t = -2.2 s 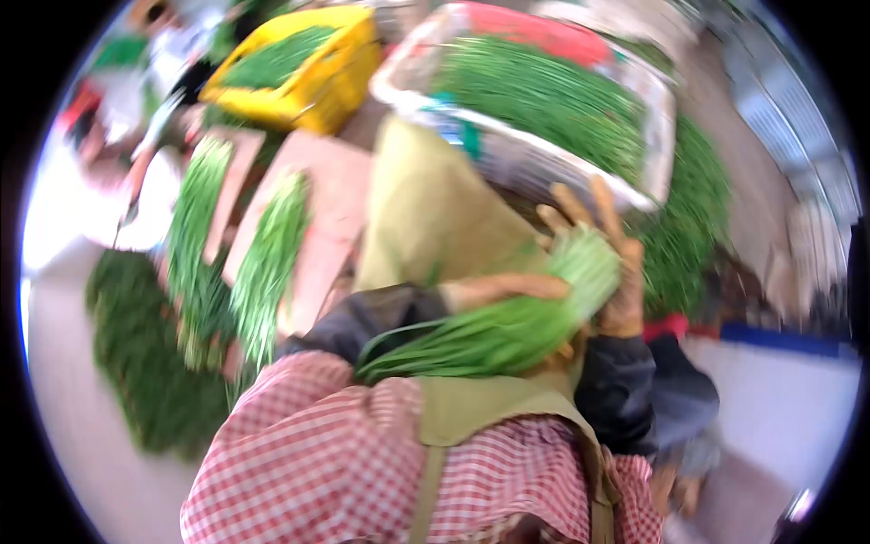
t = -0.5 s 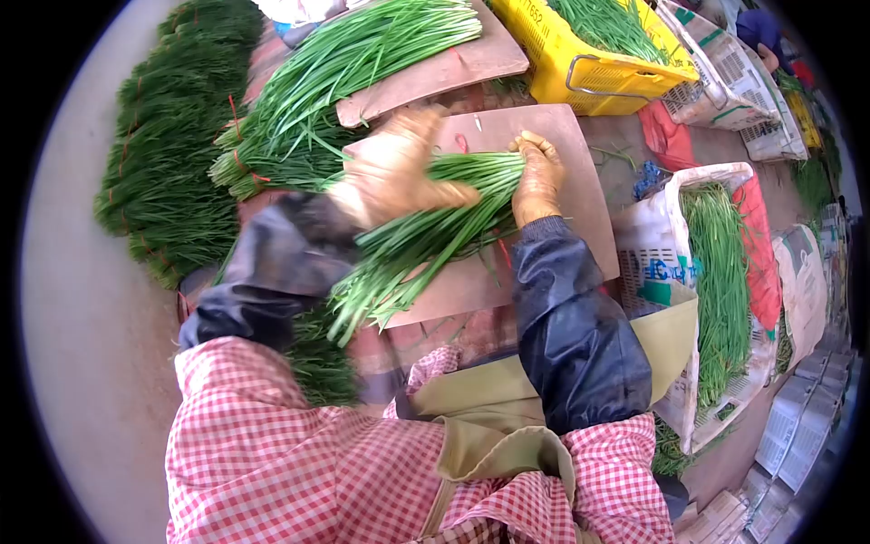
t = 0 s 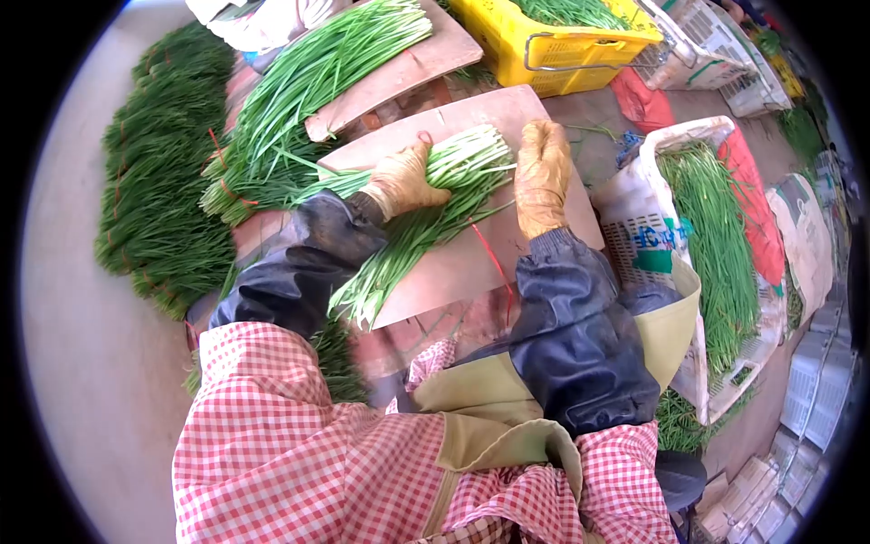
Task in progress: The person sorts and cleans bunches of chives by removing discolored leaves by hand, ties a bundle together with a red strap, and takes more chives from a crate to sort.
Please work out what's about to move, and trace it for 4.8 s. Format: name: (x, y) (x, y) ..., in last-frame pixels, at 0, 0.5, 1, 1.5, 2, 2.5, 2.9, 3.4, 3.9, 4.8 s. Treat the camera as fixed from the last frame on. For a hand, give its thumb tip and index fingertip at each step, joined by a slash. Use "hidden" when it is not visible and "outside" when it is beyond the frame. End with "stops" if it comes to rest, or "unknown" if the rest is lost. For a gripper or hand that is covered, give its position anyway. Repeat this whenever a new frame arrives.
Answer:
bunch of green chives: (428, 197) (422, 208) (416, 212) (419, 210) (417, 210) (409, 216) (408, 223) (413, 224) (422, 221) (439, 212)
right hand: (524, 127)/(522, 131) (486, 169)/(494, 168) (452, 187)/(457, 190) (467, 223)/(471, 220) (581, 153)/(570, 159) (464, 173)/(478, 171) (497, 159)/(509, 160) (679, 244)/(684, 245) (546, 177)/(544, 162) (493, 243)/(504, 249)

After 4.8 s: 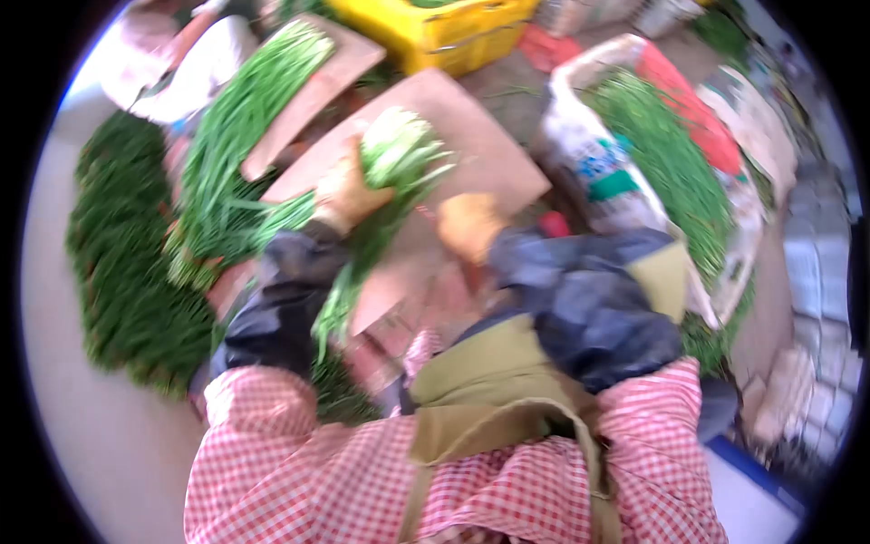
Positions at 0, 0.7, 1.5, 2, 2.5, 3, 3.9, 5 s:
bunch of green chives: (374, 197) (370, 223) (403, 228) stops
bunch of green chives: hidden hidden hidden hidden (665, 253) (683, 208) (692, 243) (748, 431)
left hand: (388, 190)/(350, 133) (382, 201)/(349, 137) (653, 189)/(648, 185) (570, 79)/(574, 67) (655, 241)/(674, 236) (669, 207)/(671, 187) (663, 237)/(677, 233) (766, 409)/(781, 397)
right hand: (439, 215)/(452, 219) (550, 218)/(559, 197) (712, 311)/(714, 294) (746, 356)/(750, 353) (738, 343)/(739, 340) (741, 332)/(742, 326) (724, 229)/(724, 220) (795, 424)/(803, 417)

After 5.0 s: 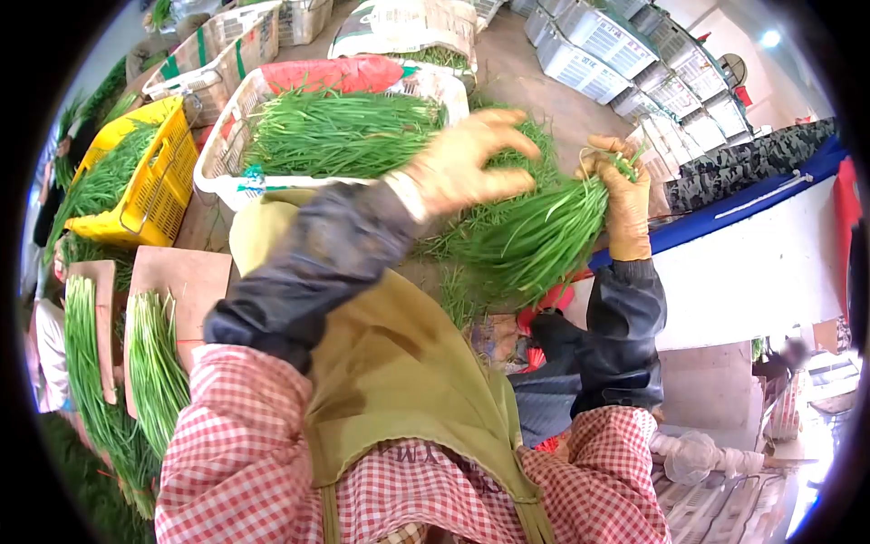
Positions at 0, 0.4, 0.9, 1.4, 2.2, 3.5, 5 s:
bunch of green chives: (546, 228) (592, 200) (460, 189) (423, 220) (414, 224) (525, 229) (464, 201)
left hand: (512, 194)/(521, 164) (435, 244)/(429, 234) (437, 207)/(452, 190) (424, 192)/(427, 196) (437, 257)/(439, 262) (468, 304)/(474, 314) (414, 263)/(411, 262)
right hand: (598, 156)/(600, 140) (602, 143)/(596, 129) (498, 86)/(458, 78) (433, 232)/(422, 237) (500, 191)/(483, 211) (575, 243)/(578, 238) (532, 215)/(488, 186)

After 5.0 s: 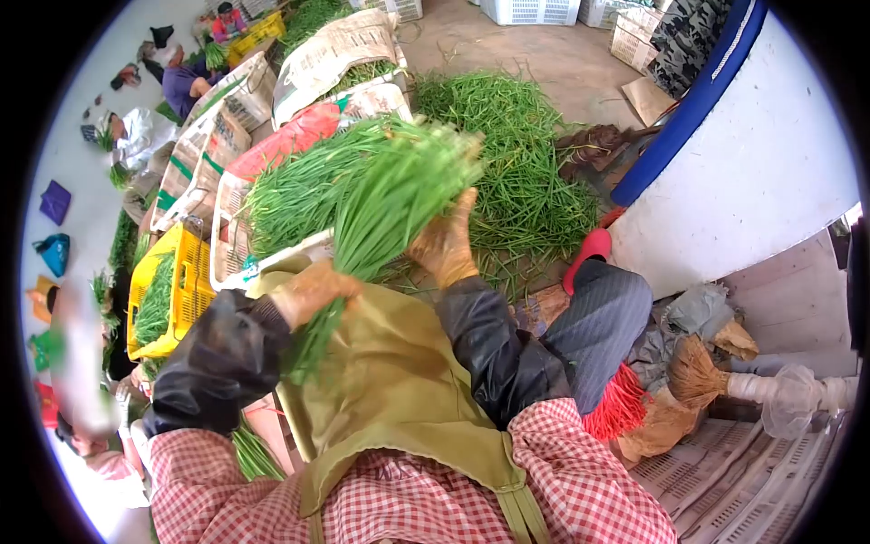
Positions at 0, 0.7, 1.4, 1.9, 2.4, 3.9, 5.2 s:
bunch of green chives: (383, 218) (300, 296) (306, 270) (300, 279) (256, 335) (332, 305) (322, 344)
left hand: (355, 301)/(356, 299) (245, 327)/(245, 314) (251, 283)/(252, 234) (267, 359)/(259, 370) (262, 395)/(264, 401) (286, 358)/(294, 318) (276, 388)/(289, 348)
right hand: (473, 189)/(417, 183) (508, 226)/(492, 234) (519, 238)/(506, 243) (433, 318)/(435, 321) (428, 289)/(431, 292) (424, 264)/(401, 277) (350, 281)/(372, 274)

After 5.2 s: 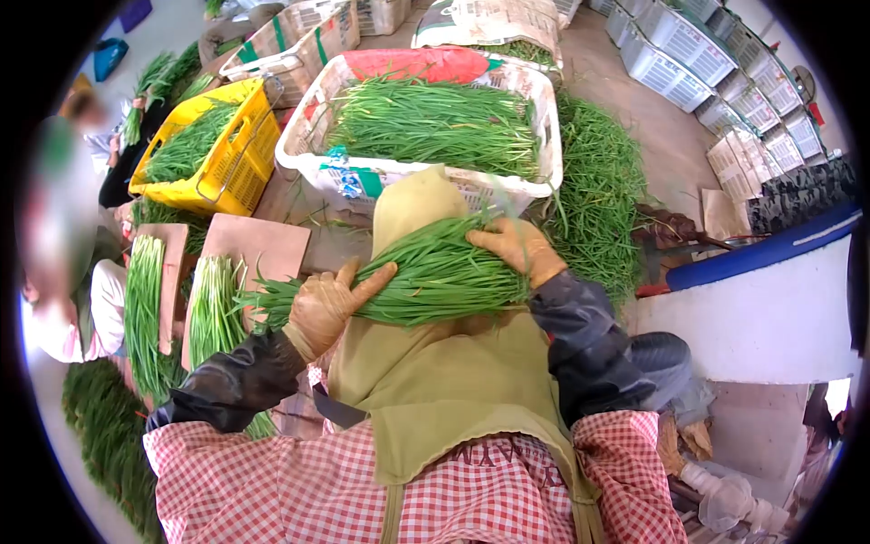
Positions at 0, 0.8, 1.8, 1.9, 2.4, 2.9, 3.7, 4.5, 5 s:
bunch of green chives: (419, 276) (426, 271) (435, 236) (438, 238) (436, 225) (447, 190) (439, 254) (432, 233) (440, 239)
left hand: (336, 299)/(387, 263) (343, 289)/(390, 258) (351, 256)/(389, 211) (356, 273)/(389, 230) (375, 286)/(382, 233) (362, 255)/(383, 187) (355, 286)/(394, 251) (348, 259)/(391, 224) (361, 271)/(404, 243)
right hand: (480, 231)/(491, 235) (554, 214)/(557, 212) (561, 254)/(557, 251) (575, 258)/(571, 261) (612, 236)/(613, 242) (555, 193)/(532, 188) (528, 250)/(516, 240) (589, 224)/(580, 221) (533, 227)/(538, 220)

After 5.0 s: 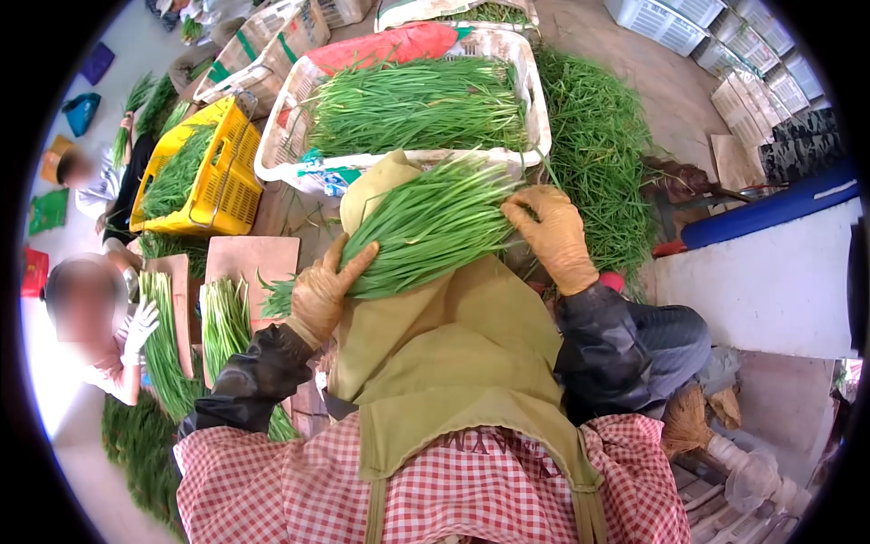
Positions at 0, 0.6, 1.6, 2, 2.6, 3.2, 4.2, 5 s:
bunch of green chives: (415, 234) (377, 250) (391, 235) (380, 241) (390, 227) (383, 245) (405, 231) (387, 234)
left hand: (340, 279)/(375, 246) (299, 298)/(319, 254) (328, 291)/(333, 237) (330, 292)/(330, 239) (328, 293)/(326, 237) (333, 290)/(340, 236) (337, 294)/(341, 235) (343, 290)/(337, 303)
right hand: (512, 207)/(518, 197) (448, 235)/(442, 224) (515, 189)/(517, 161) (428, 166)/(415, 173) (557, 185)/(554, 192) (363, 221)/(366, 212) (551, 134)/(541, 132) (527, 252)/(525, 242)

